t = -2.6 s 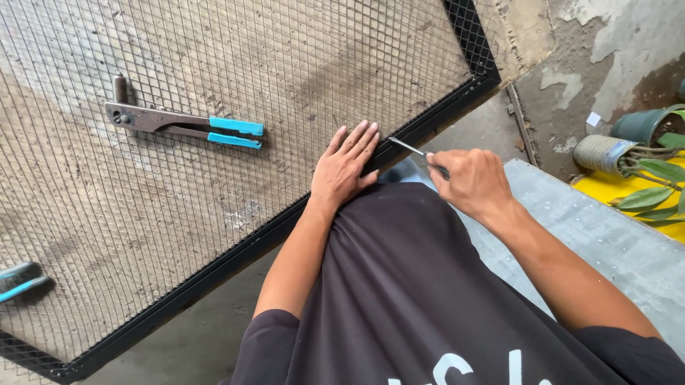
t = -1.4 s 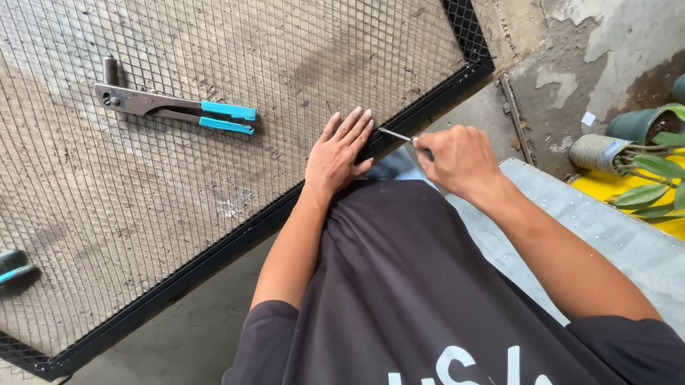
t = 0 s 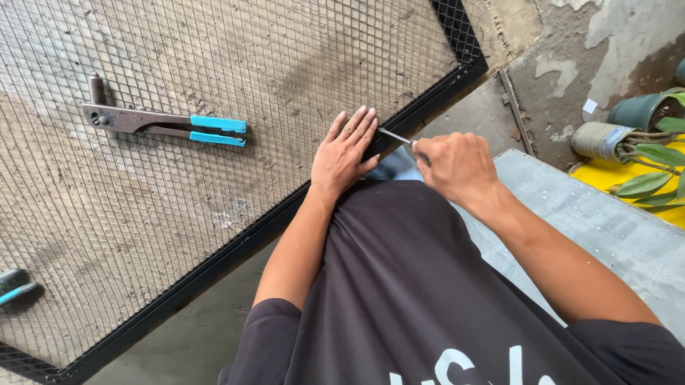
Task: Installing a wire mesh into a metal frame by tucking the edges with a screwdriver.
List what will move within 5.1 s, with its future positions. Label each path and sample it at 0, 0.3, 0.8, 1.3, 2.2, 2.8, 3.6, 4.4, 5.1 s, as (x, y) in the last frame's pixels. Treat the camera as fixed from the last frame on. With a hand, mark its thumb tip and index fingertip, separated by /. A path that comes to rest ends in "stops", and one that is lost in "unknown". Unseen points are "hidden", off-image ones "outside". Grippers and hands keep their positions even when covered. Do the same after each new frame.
flathead screwdriver with dark handle: (413, 143) (405, 130) (410, 142) (419, 136) (425, 130) (426, 123) (421, 121) (424, 130) (429, 129)
left hand: (380, 155)/(378, 119) (380, 156)/(378, 118) (380, 154)/(378, 118) (382, 153)/(382, 117) (386, 150)/(382, 112) (385, 151)/(383, 111) (389, 148)/(390, 111) (389, 148)/(391, 110) (393, 145)/(393, 106)
right hand: (421, 152)/(421, 156) (414, 134)/(416, 133) (418, 155)/(419, 155) (430, 144)/(432, 147) (435, 139)/(433, 136) (437, 131)/(438, 127) (427, 127)/(429, 124) (435, 142)/(434, 145) (439, 136)/(441, 145)

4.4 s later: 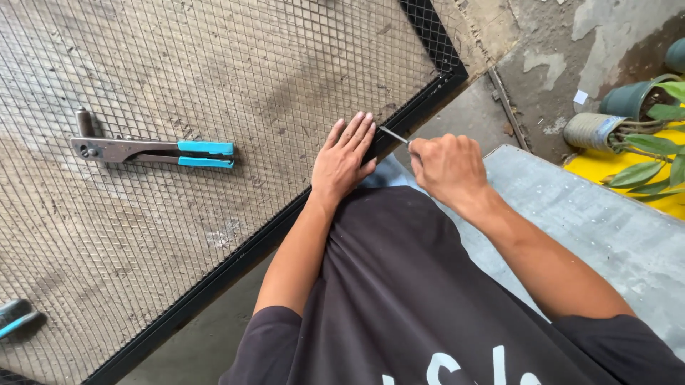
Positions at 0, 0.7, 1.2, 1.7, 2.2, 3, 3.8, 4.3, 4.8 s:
flathead screwdriver with dark handle: (408, 143) (412, 142) (407, 124) (422, 131) (403, 127) (400, 131) (436, 130) (438, 122) (434, 128)
left hand: (376, 159)/(376, 123) (380, 156)/(378, 119) (381, 155)/(379, 118) (382, 155)/(379, 118) (381, 154)/(379, 117) (386, 151)/(386, 113) (396, 144)/(391, 111) (397, 143)/(394, 108) (400, 140)/(396, 106)
right hand: (419, 154)/(418, 157) (422, 148)/(425, 156) (414, 126)/(416, 123) (434, 137)/(438, 145) (418, 133)/(418, 139) (401, 147)/(400, 150) (448, 138)/(445, 140) (451, 131)/(446, 124) (443, 139)/(440, 137)

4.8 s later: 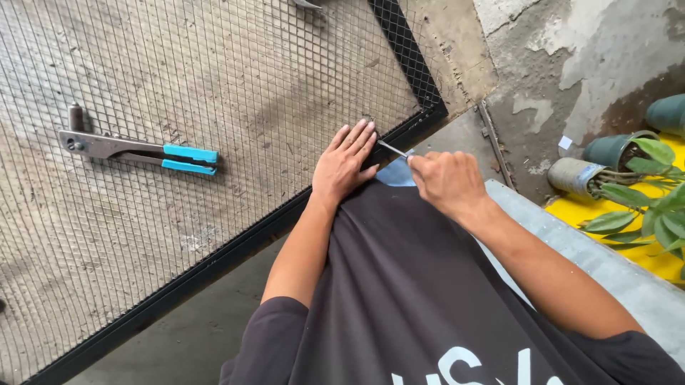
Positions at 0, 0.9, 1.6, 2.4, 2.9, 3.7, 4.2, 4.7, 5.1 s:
flathead screwdriver with dark handle: (408, 157) (408, 152) (417, 147) (419, 143) (416, 147) (425, 144) (426, 144) (404, 147) (433, 138)
right hand: (415, 168)/(413, 167) (417, 165)/(413, 161) (432, 155)/(430, 156) (427, 151)/(427, 150) (426, 158)/(422, 155) (433, 156)/(432, 153) (438, 152)/(435, 150) (406, 162)/(401, 165) (445, 147)/(441, 143)

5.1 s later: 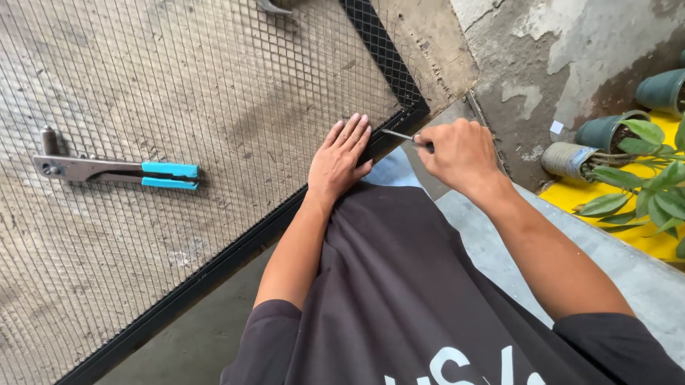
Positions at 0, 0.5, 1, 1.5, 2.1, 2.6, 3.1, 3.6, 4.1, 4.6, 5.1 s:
flathead screwdriver with dark handle: (414, 139) (397, 137) (412, 139) (392, 130) (414, 135) (433, 125) (420, 127) (420, 127) (437, 110) (493, 162) (403, 174)
left hand: (372, 160)/(371, 126) (371, 161)/(371, 126) (376, 156)/(376, 124) (377, 156)/(378, 125) (381, 154)/(384, 121) (379, 157)/(384, 122) (380, 155)/(384, 120) (291, 174)/(288, 162) (311, 221)/(287, 196) (404, 143)/(396, 117) (345, 347)/(361, 349)
right hand: (426, 147)/(423, 143) (403, 145)/(405, 148) (425, 150)/(422, 148) (408, 136)/(407, 143) (427, 144)/(425, 147) (443, 131)/(444, 130) (429, 138)/(426, 138) (430, 137)/(432, 129) (440, 118)/(442, 104) (502, 165)/(501, 157) (416, 188)/(413, 176)

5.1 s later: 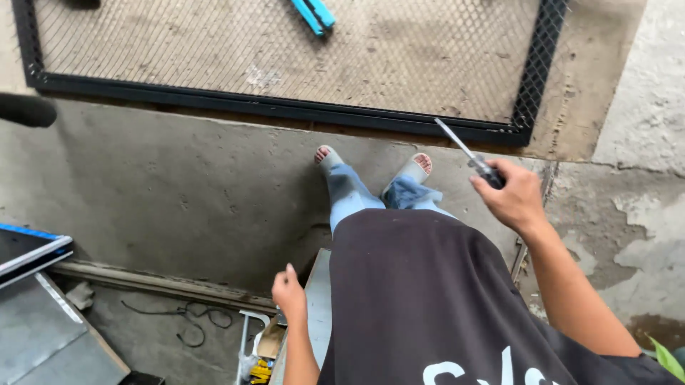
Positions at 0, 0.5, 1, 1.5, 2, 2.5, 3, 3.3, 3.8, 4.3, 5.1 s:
flathead screwdriver with dark handle: (474, 159) (372, 145) (375, 94) (276, 93) (230, 125) (235, 102) (236, 84) (223, 89) (227, 84) (224, 90) (125, 83)
left hand: (287, 267)/(296, 282) (276, 304)/(248, 295) (185, 199)/(186, 178) (224, 125)/(238, 61) (232, 118)/(248, 78) (234, 117)/(251, 80) (233, 115)/(251, 81) (232, 116)/(251, 81) (233, 115)/(251, 81) (83, 64)/(91, 53) (143, 101)/(148, 59)
right hand: (474, 178)/(479, 170) (380, 170)/(378, 149) (361, 104)/(386, 98) (256, 108)/(274, 102) (222, 134)/(234, 124) (230, 104)/(245, 107) (234, 85)/(247, 88) (218, 93)/(236, 93) (223, 87)/(233, 93) (214, 105)/(233, 83) (120, 93)/(130, 86)

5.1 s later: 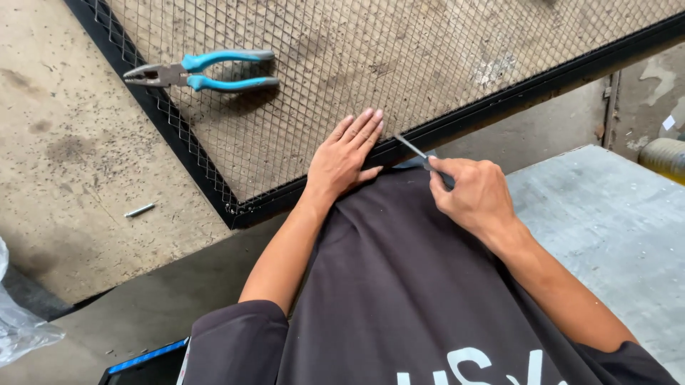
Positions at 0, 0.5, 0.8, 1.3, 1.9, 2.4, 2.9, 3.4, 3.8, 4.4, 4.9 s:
flathead screwdriver with dark handle: (427, 160) (426, 160) (413, 165) (423, 164) (422, 160) (420, 157) (406, 162) (406, 164) (389, 161) (430, 156) (443, 147)
right hand: (434, 174)/(433, 160) (436, 174)/(433, 161) (421, 180)/(418, 168) (430, 177)/(427, 167) (428, 174)/(426, 167) (429, 168)/(425, 165) (411, 178)/(406, 172) (418, 175)/(412, 168) (392, 178)/(397, 173) (438, 168)/(436, 163) (456, 159)/(452, 154)

